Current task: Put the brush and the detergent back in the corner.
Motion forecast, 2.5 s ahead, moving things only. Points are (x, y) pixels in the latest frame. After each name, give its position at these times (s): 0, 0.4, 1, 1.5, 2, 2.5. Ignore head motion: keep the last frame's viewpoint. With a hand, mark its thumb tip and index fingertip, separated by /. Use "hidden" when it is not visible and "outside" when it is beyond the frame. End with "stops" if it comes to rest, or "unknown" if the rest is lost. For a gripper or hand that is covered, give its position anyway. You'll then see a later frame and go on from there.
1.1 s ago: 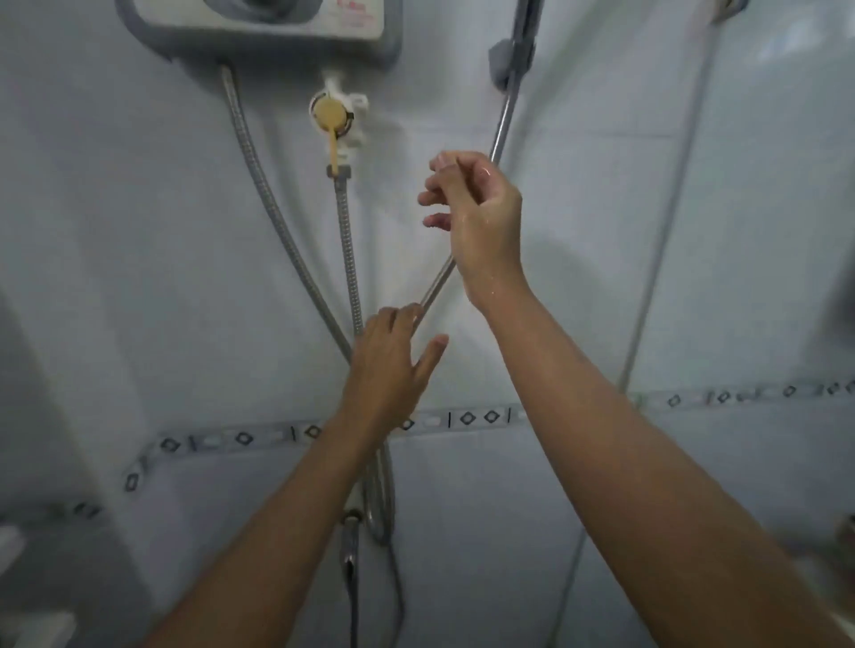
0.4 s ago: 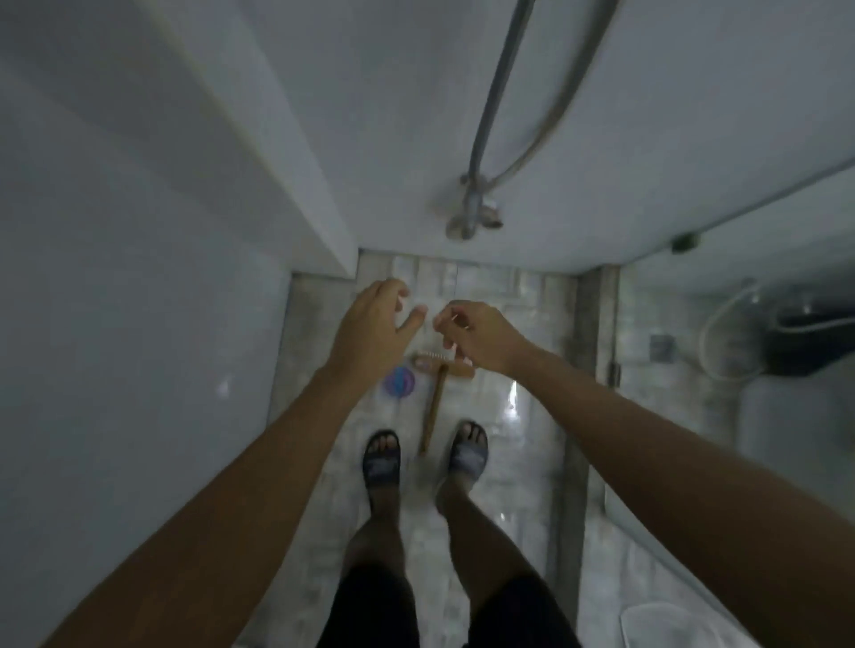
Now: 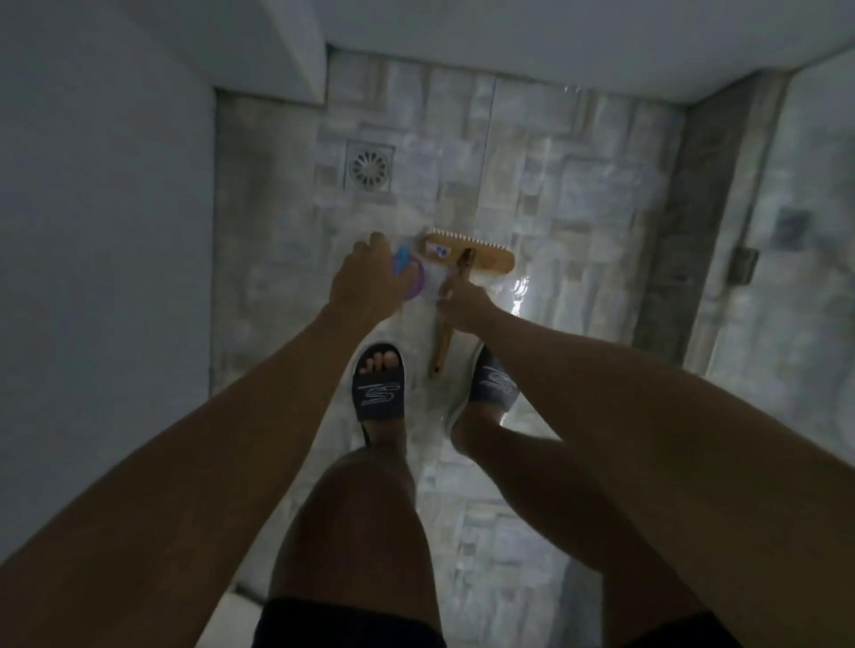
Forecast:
wooden scrub brush with handle: (462, 271) (463, 274) (448, 89) hidden hidden hidden
left hand: (414, 264)/(381, 252) (407, 268)/(396, 276) (186, 257)/(200, 314) unknown
right hand: (444, 305)/(442, 304) (435, 301)/(438, 302) (472, 148)/(424, 141) unknown

